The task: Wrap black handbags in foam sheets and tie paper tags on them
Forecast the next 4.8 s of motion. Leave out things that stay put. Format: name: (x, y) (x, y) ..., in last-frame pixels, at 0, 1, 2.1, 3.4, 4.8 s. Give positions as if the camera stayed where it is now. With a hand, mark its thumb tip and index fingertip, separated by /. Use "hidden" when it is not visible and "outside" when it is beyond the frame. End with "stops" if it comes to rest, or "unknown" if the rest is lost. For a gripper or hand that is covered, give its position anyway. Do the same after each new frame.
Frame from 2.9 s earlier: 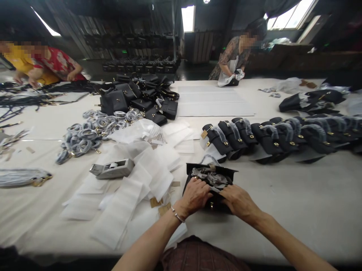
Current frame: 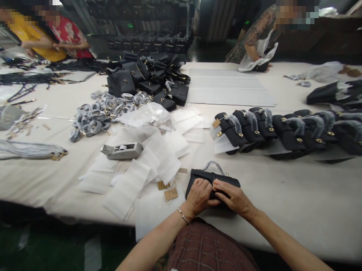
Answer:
left hand: (221, 202)/(211, 191) (222, 205)/(213, 191) (165, 197)/(162, 194) (211, 188)/(211, 185) (148, 207)/(149, 204)
right hand: (218, 193)/(212, 187) (215, 186)/(217, 192) (216, 188)/(216, 190) (217, 182)/(215, 188) (209, 190)/(206, 186)

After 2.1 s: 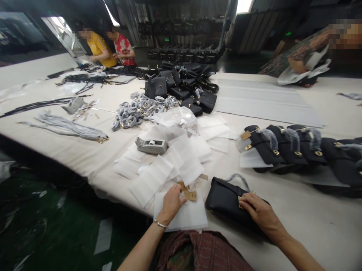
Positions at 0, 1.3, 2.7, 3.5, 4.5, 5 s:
black handbag: (236, 205) (240, 208) (237, 202) (242, 198) (242, 198) (241, 195)
white foam sheet: (184, 213) (184, 213) (180, 215) (205, 226) (254, 205) (244, 195)
left hand: (184, 197)/(182, 193) (235, 202)/(236, 198) (168, 201)/(169, 199) (216, 207)/(218, 207) (242, 195)/(243, 186) (241, 217)/(251, 207)
right hand: (242, 203)/(242, 206) (244, 197)/(241, 202) (235, 202)/(231, 197) (227, 237)/(220, 205) (248, 200)/(253, 200) (246, 213)/(245, 196)

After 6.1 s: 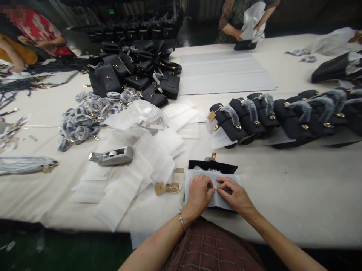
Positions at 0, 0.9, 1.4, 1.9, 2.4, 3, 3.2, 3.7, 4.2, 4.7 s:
black handbag: (212, 184) (213, 184) (213, 184) (213, 185) (216, 185) (215, 188) (214, 192) (214, 191) (214, 188) (214, 187)
left hand: (212, 187)/(212, 187) (208, 189)/(212, 185) (210, 190)/(212, 191) (211, 193)/(214, 192) (213, 198)/(217, 196) (212, 195)/(215, 193) (212, 196)/(215, 193) (213, 215)/(215, 195) (213, 209)/(215, 190) (212, 205)/(215, 186)
right hand: (219, 188)/(221, 192) (215, 189)/(213, 186) (216, 191)/(215, 188) (213, 190)/(214, 181) (220, 190)/(218, 184) (211, 163)/(210, 164) (214, 184)/(212, 183) (216, 189)/(212, 186) (216, 176)/(210, 172) (218, 182)/(213, 181)

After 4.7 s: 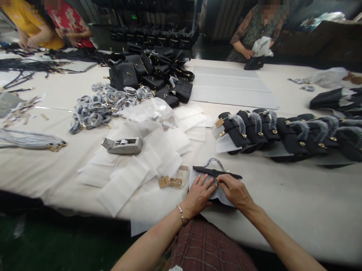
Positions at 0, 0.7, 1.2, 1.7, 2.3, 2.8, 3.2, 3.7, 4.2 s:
black handbag: (216, 187) (217, 188) (218, 188) (217, 186) (221, 187) (227, 180) (228, 177) stops
white foam sheet: (215, 190) (217, 193) (217, 195) (213, 191) (220, 191) (209, 185) (203, 183) stops
brown paper tag with string: (164, 182) (164, 182) (164, 182) (164, 182) (164, 182) (164, 182) (167, 180) (168, 181) (180, 183)
left hand: (213, 204)/(217, 185) (213, 203)/(215, 188) (213, 202)/(218, 191) (214, 204)/(217, 191) (198, 180)/(192, 171) (194, 175)/(199, 162) (167, 183)/(168, 180) (170, 183)/(170, 184) (186, 178)/(188, 184)
right hand: (222, 181)/(217, 180) (221, 190)/(214, 190) (220, 186)/(216, 188) (218, 183)/(218, 188) (242, 183)/(244, 183) (239, 189)/(250, 178) (243, 200)/(247, 195) (227, 208)/(227, 205) (199, 194)/(198, 182)

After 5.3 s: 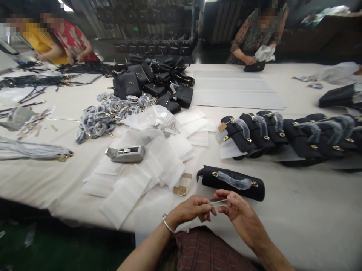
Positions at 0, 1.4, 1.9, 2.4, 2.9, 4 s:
brown paper tag with string: (208, 206) (216, 197) (220, 195) (218, 194) (218, 181) (209, 173)
left hand: (213, 209)/(216, 217) (219, 168)/(218, 173) (215, 173)/(211, 177) (216, 173)/(214, 176) (211, 177)/(209, 179) (203, 169)/(201, 173)
right hand: (229, 196)/(229, 206) (223, 192)/(223, 189) (221, 189)/(217, 191) (221, 189)/(220, 188) (222, 184)/(226, 184) (214, 187)/(213, 188)

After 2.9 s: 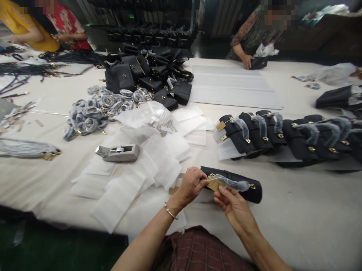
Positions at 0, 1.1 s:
brown paper tag with string: (216, 184) (207, 176)
left hand: (209, 180)/(207, 182) (200, 171)/(199, 175)
right hand: (220, 187)/(224, 187) (212, 191)/(211, 191)

